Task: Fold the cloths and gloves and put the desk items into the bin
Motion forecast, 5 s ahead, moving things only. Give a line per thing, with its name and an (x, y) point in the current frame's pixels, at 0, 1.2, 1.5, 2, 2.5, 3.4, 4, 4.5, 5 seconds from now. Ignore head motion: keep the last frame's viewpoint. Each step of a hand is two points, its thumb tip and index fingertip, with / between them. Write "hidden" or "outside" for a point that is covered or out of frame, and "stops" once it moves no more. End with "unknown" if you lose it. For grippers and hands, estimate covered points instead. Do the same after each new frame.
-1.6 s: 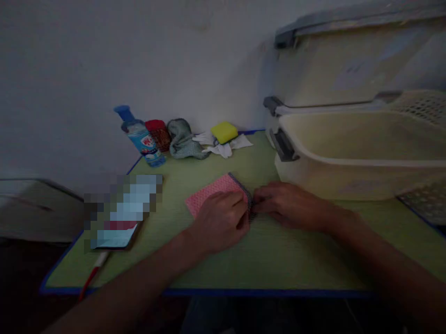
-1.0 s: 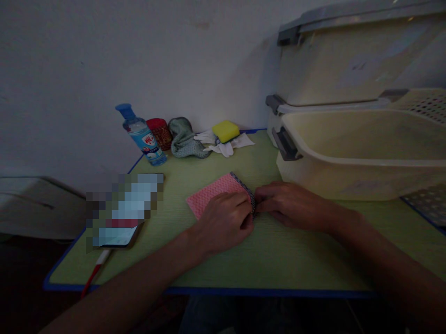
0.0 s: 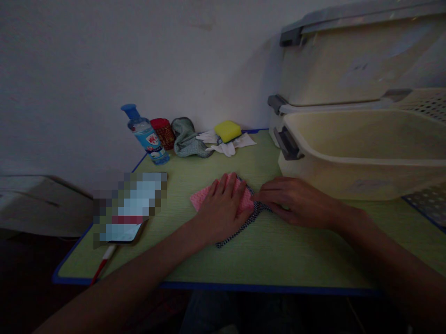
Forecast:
pink cloth with checkered trim: (225, 203) (225, 190) stops
left hand: (253, 208)/(245, 182) (240, 195)/(240, 176) (246, 196)/(247, 202) (249, 205)/(245, 202) (241, 193)/(241, 198) (241, 189)/(238, 192) (242, 189)/(237, 191) (241, 189)/(236, 192) (241, 187)/(238, 188)
right hand: (266, 203)/(255, 207) (269, 198)/(248, 204) (274, 200)/(255, 207) (265, 203)/(247, 204) (261, 202)/(250, 206) (257, 209)/(247, 209) (260, 211)/(248, 209) (258, 207)/(248, 206) (256, 202)/(253, 207)

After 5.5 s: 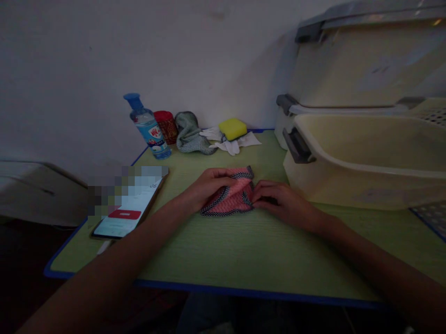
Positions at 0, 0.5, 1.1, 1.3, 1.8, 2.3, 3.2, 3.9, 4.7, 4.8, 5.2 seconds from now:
left hand: (239, 184)/(242, 177) (240, 184)/(241, 178) (253, 209)/(249, 200) (249, 200)/(252, 206) (253, 215)/(251, 206) (252, 210)/(247, 206) (246, 198)/(242, 202) (234, 179)/(235, 183) (253, 209)/(248, 209) stops
right hand: (252, 201)/(252, 207) (251, 202)/(248, 205) (255, 207)/(254, 212) (258, 207)/(255, 212) (265, 211)/(252, 217) (272, 212)/(259, 214) (269, 210)/(258, 210) (266, 214)/(251, 211) (270, 211)/(255, 211) (269, 210)/(255, 211) (268, 209)/(259, 212)

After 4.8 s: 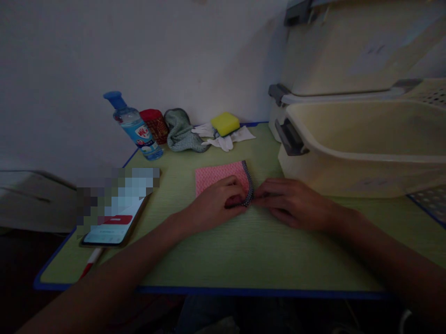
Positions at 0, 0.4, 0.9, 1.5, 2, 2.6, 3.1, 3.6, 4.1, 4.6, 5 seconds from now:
pink cloth with checkered trim: (222, 185) (222, 185) (222, 185) (222, 185) (224, 185) (224, 188) (226, 188) (230, 189) (236, 195) stops
left hand: (248, 207)/(243, 206) (248, 207)/(244, 207) (241, 203)/(244, 203) (241, 197)/(241, 200) (245, 198)/(252, 190) (248, 201)/(252, 182) (245, 200)/(243, 173) (245, 196)/(240, 179) (243, 193)/(236, 168) (243, 195)/(234, 170) unknown
right hand: (264, 205)/(250, 207) (263, 205)/(254, 208) (262, 207)/(248, 207) (256, 208)/(246, 208) (262, 211)/(249, 211) (260, 206)/(248, 207) (254, 209)/(249, 209) (259, 190)/(259, 193) (249, 199)/(246, 178) (249, 211)/(244, 183) (259, 230)/(241, 196)

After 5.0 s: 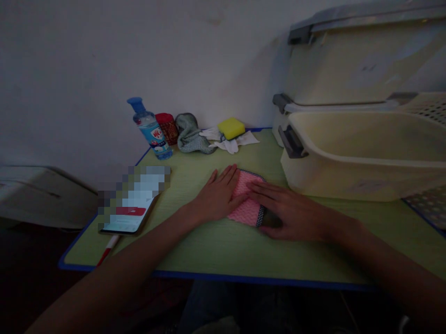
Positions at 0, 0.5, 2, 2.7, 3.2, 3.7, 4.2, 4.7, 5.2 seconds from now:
right hand: (262, 227)/(246, 195) (264, 195)/(245, 190) (265, 184)/(269, 151) (264, 208)/(257, 214) (270, 203)/(261, 213) (271, 201)/(269, 211) (269, 214)/(265, 211) (267, 206)/(263, 204) (260, 213)/(257, 202)

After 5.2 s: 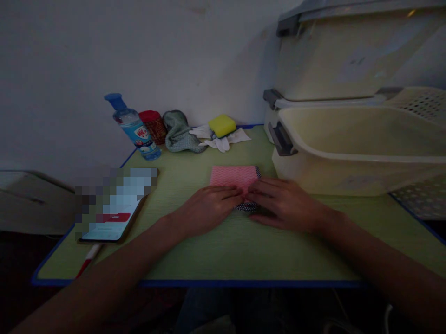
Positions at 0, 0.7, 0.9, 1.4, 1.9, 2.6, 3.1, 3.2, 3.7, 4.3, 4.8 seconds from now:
pink cloth with checkered trim: (235, 188) (233, 193) (234, 198) (237, 196) (237, 196) (238, 198) (237, 198) (238, 193) (241, 189) (244, 192) (244, 192)
left hand: (236, 203)/(245, 198) (228, 192)/(233, 195) (230, 192)/(227, 199) (227, 186)/(226, 182) (223, 180)/(227, 182) (227, 190)/(222, 185) (224, 192)/(218, 188) (225, 187)/(219, 181) (224, 183)/(227, 178) (230, 182)/(233, 185) (228, 184)/(234, 181)
right hand: (251, 212)/(249, 200) (253, 193)/(254, 198) (250, 193)/(259, 200) (252, 189)/(249, 187) (253, 186)/(247, 186) (249, 190)/(245, 184) (256, 189)/(247, 187) (259, 187)/(250, 186) (265, 189)/(255, 183) stops

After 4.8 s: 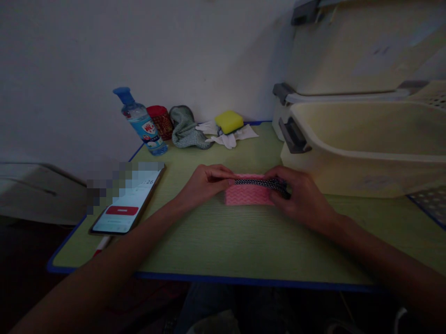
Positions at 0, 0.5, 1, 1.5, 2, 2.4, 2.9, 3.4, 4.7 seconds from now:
pink cloth with checkered trim: (252, 190) (252, 190) (251, 192) (249, 195) (251, 232) (252, 204) (246, 201) (248, 193) (254, 185)
left hand: (235, 181)/(242, 179) (235, 182)/(241, 178) (234, 184)/(237, 182) (235, 176)/(233, 168) (246, 191)/(245, 171) (236, 165)/(239, 174) (243, 175)/(242, 183) (249, 185)/(247, 187) (258, 219)/(258, 203)
right hand: (274, 189)/(263, 183) (265, 185)/(262, 183) (265, 185)/(260, 190) (261, 187)/(269, 195) (245, 214)/(251, 210) (249, 189)/(250, 197) (248, 190)/(244, 191) (252, 184)/(247, 185) (251, 190)/(262, 192)

